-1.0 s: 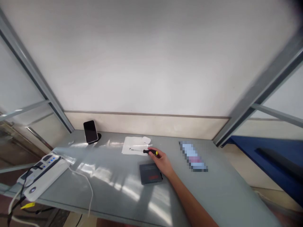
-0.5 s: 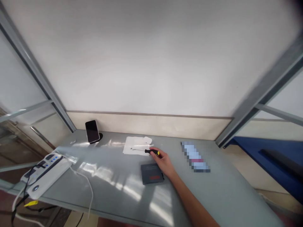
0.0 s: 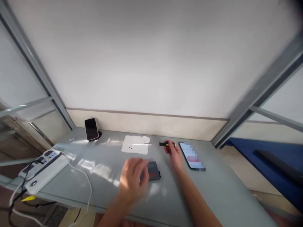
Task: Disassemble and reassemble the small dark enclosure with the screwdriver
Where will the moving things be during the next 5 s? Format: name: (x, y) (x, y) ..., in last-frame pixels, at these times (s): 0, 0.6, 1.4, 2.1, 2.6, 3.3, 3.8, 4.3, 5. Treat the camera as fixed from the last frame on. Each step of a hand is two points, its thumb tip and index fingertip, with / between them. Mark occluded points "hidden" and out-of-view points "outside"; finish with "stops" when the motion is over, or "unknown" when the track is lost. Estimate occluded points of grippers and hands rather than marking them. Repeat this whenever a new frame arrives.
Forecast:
black and yellow screwdriver: (165, 144) (163, 147) (161, 147) (172, 143) (177, 144) (180, 145) (178, 145) (176, 146) (167, 140)
small dark gray enclosure: (152, 171) (152, 171) (152, 171) (150, 170) (154, 169) (154, 159) stops
tiny black screw: hidden hidden hidden (153, 145) (157, 147) (161, 153) hidden hidden hidden
left hand: (142, 161)/(142, 155) (143, 149)/(143, 148) (144, 149)/(145, 152) (150, 180)/(153, 167) (155, 174)/(158, 166) (151, 164)/(154, 164) (151, 159)/(153, 157) (150, 155)/(152, 154) (150, 154)/(151, 155)
right hand: (169, 142)/(164, 143) (167, 144)/(164, 146) (164, 144)/(163, 145) (177, 139)/(176, 144) (184, 139)/(180, 143) (188, 139)/(182, 141) (186, 140)/(180, 141) (181, 140)/(178, 141) (165, 135)/(168, 137)

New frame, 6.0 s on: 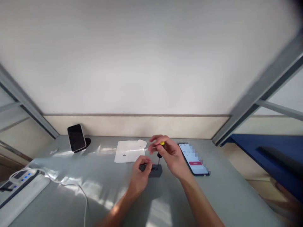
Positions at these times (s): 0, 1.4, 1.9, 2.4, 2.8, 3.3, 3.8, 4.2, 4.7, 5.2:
black and yellow screwdriver: (160, 153) (162, 151) (161, 149) (166, 148) (164, 150) (158, 149) (163, 148) (163, 148) (164, 149) (166, 153)
left hand: (152, 161)/(150, 163) (151, 161)/(150, 165) (151, 161)/(150, 165) (150, 160)/(150, 165) (151, 160)/(150, 164) (150, 160)/(150, 165) (150, 160)/(150, 164) (149, 164)/(155, 166) (159, 169)/(160, 166) (157, 167)/(159, 168)
right hand: (157, 144)/(155, 147) (160, 141)/(158, 143) (155, 140)/(157, 139) (165, 134)/(163, 136) (161, 139)/(162, 140) (154, 140)/(154, 137) (160, 137)/(164, 136) (161, 138)/(160, 137) (162, 139)/(162, 140) (161, 143)/(165, 146)

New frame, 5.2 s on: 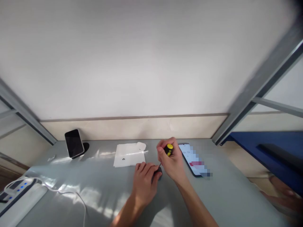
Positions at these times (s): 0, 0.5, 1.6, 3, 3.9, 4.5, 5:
black and yellow screwdriver: (165, 154) (167, 154) (177, 145) (150, 149) (154, 147) stops
small dark gray enclosure: (154, 172) (154, 172) (154, 172) (147, 175) stops
left hand: (157, 170)/(160, 170) (158, 169)/(158, 170) (157, 170)/(161, 166) (123, 153)/(126, 151) (134, 155)/(136, 153) stops
right hand: (159, 145)/(164, 148) (164, 142)/(166, 148) (183, 134)/(179, 141) (154, 145)/(150, 148) (161, 141)/(155, 147) stops

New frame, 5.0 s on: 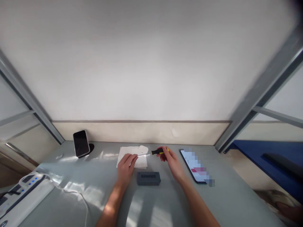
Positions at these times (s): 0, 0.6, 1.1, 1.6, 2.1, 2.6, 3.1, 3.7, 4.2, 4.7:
black and yellow screwdriver: (157, 151) (157, 152) (158, 151) (154, 156) (148, 159) (140, 155) (143, 156) (144, 158) stops
left hand: (136, 158)/(138, 157) (137, 159)/(139, 158) (139, 162)/(142, 161) (136, 157)/(148, 160) (138, 158)/(149, 171) (138, 159)/(145, 163) (137, 158)/(146, 164) (136, 157)/(147, 162) (138, 159)/(145, 159) (137, 158)/(147, 161)
right hand: (163, 146)/(157, 150) (163, 146)/(159, 148) (165, 147)/(164, 141) (159, 152)/(156, 145) (151, 155)/(146, 152) (135, 153)/(137, 152) (140, 148)/(138, 153) (138, 151)/(143, 154) (137, 155)/(140, 158) (138, 154)/(141, 156)

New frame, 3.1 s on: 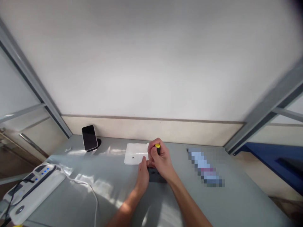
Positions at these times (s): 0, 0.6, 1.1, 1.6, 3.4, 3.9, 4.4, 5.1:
black and yellow screwdriver: (156, 152) (157, 154) (156, 156) (158, 155) (150, 149) (150, 153) (159, 151) (171, 165)
left hand: (146, 154)/(154, 161) (145, 153)/(155, 159) (146, 155)/(152, 156) (146, 154)/(155, 158) (145, 155)/(153, 157) (144, 157)/(153, 160) (145, 156)/(157, 164) (153, 159)/(155, 164)
right hand: (154, 144)/(150, 149) (152, 147)/(156, 151) (151, 151)/(152, 154) (152, 150)/(153, 153) (150, 142)/(146, 143) (152, 144)/(145, 145) (153, 141)/(156, 148) (163, 173)/(161, 167)

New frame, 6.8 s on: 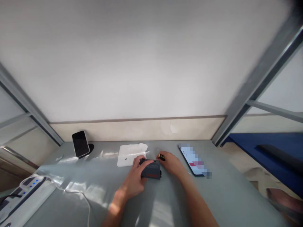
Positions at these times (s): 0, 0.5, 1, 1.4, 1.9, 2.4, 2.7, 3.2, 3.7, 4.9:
black and yellow screwdriver: (162, 158) (163, 154) (158, 156) (155, 159) (173, 152) (165, 154) (166, 153) (166, 153) (164, 152) (167, 154)
left hand: (142, 181)/(152, 161) (145, 177)/(151, 167) (144, 162)/(145, 159) (141, 162)/(145, 160) (140, 160)/(144, 162) (144, 161)/(145, 163) (144, 161)/(146, 163) (145, 162)/(146, 165) (145, 163)/(147, 165) (150, 166)/(147, 160)
right hand: (159, 159)/(158, 159) (157, 153)/(157, 155) (146, 155)/(148, 154) (144, 159)/(144, 157) (171, 141)/(170, 148) (173, 143)/(167, 149) (174, 143)/(167, 149) (175, 142)/(167, 148) (171, 142)/(167, 147) (170, 146)/(171, 148)

